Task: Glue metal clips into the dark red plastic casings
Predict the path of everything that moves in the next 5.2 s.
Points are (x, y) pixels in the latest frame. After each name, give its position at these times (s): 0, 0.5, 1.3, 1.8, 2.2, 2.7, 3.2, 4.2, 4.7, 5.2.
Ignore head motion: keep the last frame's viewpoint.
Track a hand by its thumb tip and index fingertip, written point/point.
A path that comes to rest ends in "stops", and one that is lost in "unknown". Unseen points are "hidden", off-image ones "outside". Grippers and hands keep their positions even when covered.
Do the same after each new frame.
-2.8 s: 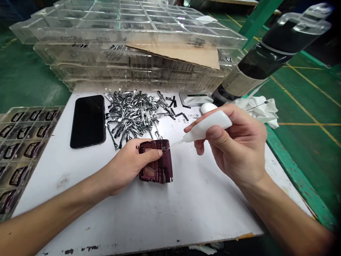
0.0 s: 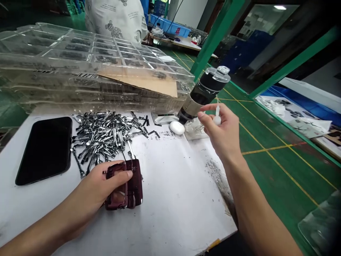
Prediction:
dark red plastic casing: (125, 185) (124, 186) (125, 185) (125, 185) (124, 185) (124, 185) (124, 185) (123, 187) (121, 192) (121, 187)
white glue bottle: (217, 120) (220, 122) (181, 156) (179, 160) (174, 164) (176, 166) (175, 168) (243, 124) (235, 117) (180, 139)
thin metal needle tool: hidden hidden (149, 162) (148, 167) (148, 170) (148, 177) (146, 178) (208, 116) (213, 120) hidden
left hand: (137, 170)/(132, 178) (138, 170)/(129, 183) (135, 169)/(133, 176) (135, 169)/(133, 177) (134, 170)/(131, 178) (133, 169)/(131, 178) (134, 171)/(129, 180) (135, 172)/(127, 184) (137, 176)/(125, 187) (133, 174)/(127, 178)
right hand: (198, 113)/(202, 113) (200, 124)/(201, 125) (161, 154)/(160, 156) (158, 159)/(157, 161) (154, 165)/(152, 168) (157, 168)/(155, 171) (155, 172)/(152, 175) (228, 105)/(229, 115) (218, 108)/(219, 117) (167, 137)/(166, 129)

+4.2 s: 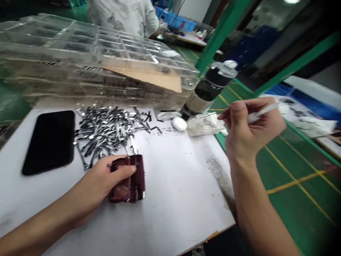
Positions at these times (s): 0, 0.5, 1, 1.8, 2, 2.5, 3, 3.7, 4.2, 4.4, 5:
dark red plastic casing: (128, 179) (126, 184) (127, 179) (132, 174) (131, 177) (135, 193) (128, 154) (131, 138) (132, 140) (132, 139) (136, 145)
white glue bottle: (251, 119) (242, 113) (185, 135) (178, 131) (176, 130) (163, 159) (169, 149) (168, 147) (159, 155) (160, 155) (170, 141)
chrome metal clip: hidden hidden hidden (153, 123) (153, 136) (135, 162) (144, 128) (154, 134) (144, 144) (145, 142) (143, 148)
left hand: (139, 165)/(132, 176) (141, 169)/(130, 179) (138, 166)/(132, 170) (140, 169)/(138, 165) (133, 169)/(142, 172) (128, 183)/(137, 200) (119, 152)/(126, 142) (136, 156)/(138, 153) (137, 159)/(139, 155) (134, 157)/(137, 158) (136, 160)/(138, 163)
right hand: (236, 100)/(237, 110) (225, 103)/(225, 113) (172, 132)/(170, 124) (154, 127)/(152, 128) (159, 131)/(160, 133) (141, 161)/(145, 156) (148, 143)/(153, 144) (142, 149)/(146, 147) (134, 156)/(136, 155) (134, 157)/(138, 156) (150, 135)/(154, 136)

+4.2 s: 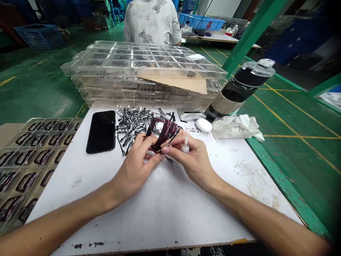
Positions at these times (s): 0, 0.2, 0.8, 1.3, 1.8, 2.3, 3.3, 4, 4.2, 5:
dark red plastic casing: (161, 134) (161, 133) (165, 139) (164, 140) (165, 140) (165, 141) (165, 140) (167, 142) (171, 147) (161, 164)
white glue bottle: (185, 149) (186, 149) (196, 137) (193, 139) (193, 140) (193, 140) (194, 138) (194, 138) (195, 147) (195, 125)
chrome metal clip: (172, 139) (173, 137) (170, 142) (169, 144) (170, 143) (170, 144) (169, 144) (170, 145) (173, 148) hidden
left hand: (165, 151)/(166, 148) (163, 148)/(164, 150) (164, 151)/(164, 155) (165, 153)/(166, 155) (164, 152)/(164, 157) (165, 153)/(166, 157) (165, 153)/(165, 156) (163, 157)/(164, 159) (166, 160)/(166, 146) (170, 159)/(165, 153)
right hand: (163, 147)/(165, 147) (164, 148)/(166, 148) (178, 131)/(180, 133) (176, 131)/(179, 136) (178, 128)/(181, 136) (177, 130)/(179, 137) (176, 134)/(180, 137) (176, 133)/(180, 135) (176, 132)/(181, 139) (187, 131)/(181, 105)

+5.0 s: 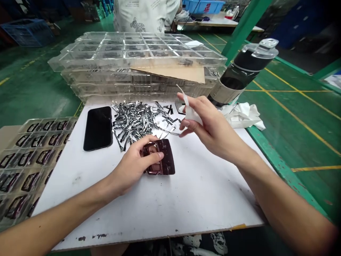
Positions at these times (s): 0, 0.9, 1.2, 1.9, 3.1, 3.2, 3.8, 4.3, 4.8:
white glue bottle: (192, 116) (186, 123) (186, 123) (186, 132) (246, 101) (279, 95) (260, 103) (224, 124) (199, 131)
thin metal needle tool: hidden hidden hidden hidden hidden hidden hidden (187, 128) (173, 134)
right hand: (183, 122)/(177, 95) (181, 123)/(183, 122) (180, 124)/(182, 124) (185, 132)/(182, 132) (240, 90)/(259, 89) (271, 74)/(291, 74) (236, 106)/(241, 110) (197, 118)/(203, 116) (175, 126)/(182, 131)

